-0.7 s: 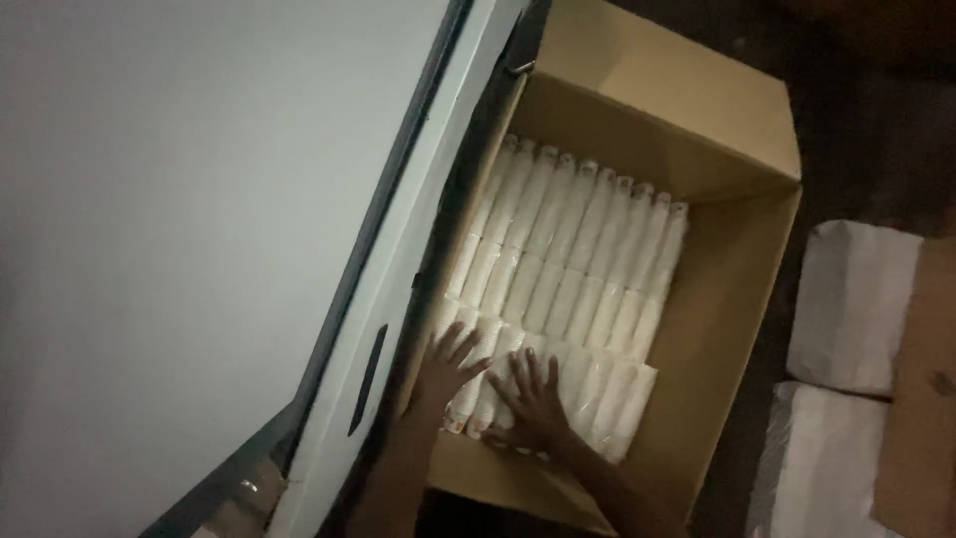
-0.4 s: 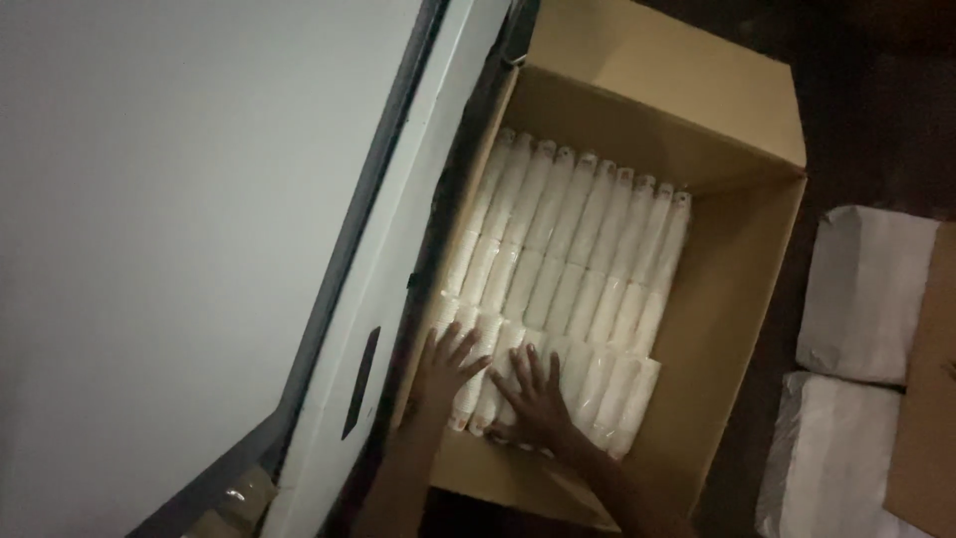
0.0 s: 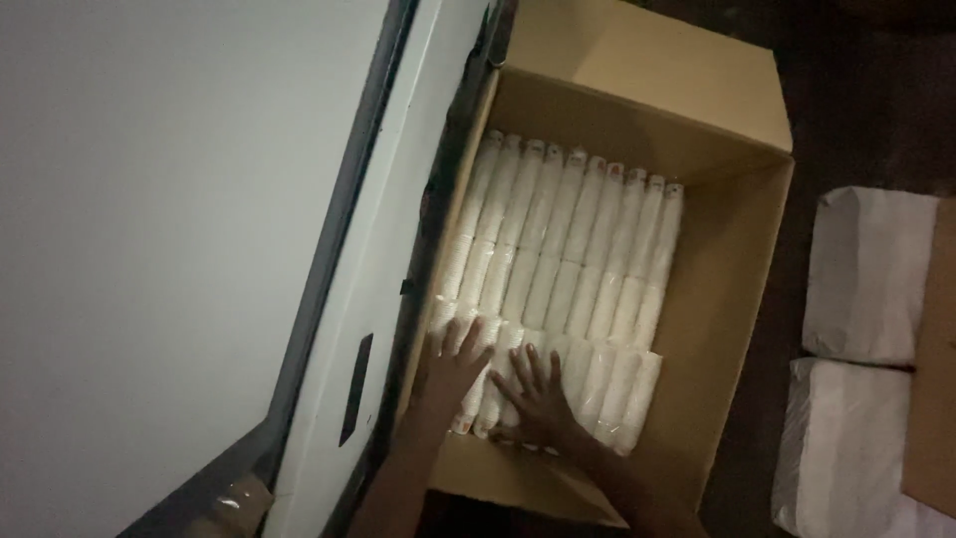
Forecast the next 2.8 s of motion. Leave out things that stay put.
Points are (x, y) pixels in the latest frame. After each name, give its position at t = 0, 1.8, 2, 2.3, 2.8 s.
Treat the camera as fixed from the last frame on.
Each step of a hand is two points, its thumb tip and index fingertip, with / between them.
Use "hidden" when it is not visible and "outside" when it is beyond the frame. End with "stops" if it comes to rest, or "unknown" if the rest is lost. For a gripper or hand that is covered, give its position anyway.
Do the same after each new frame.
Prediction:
white plastic-wrapped roll: (476, 374) (489, 393) (493, 394) (495, 396) (469, 382)
right hand: (489, 435)/(493, 369) (468, 428)/(478, 348) (468, 430)/(477, 348) (458, 432)/(476, 346) (432, 418)/(482, 341)

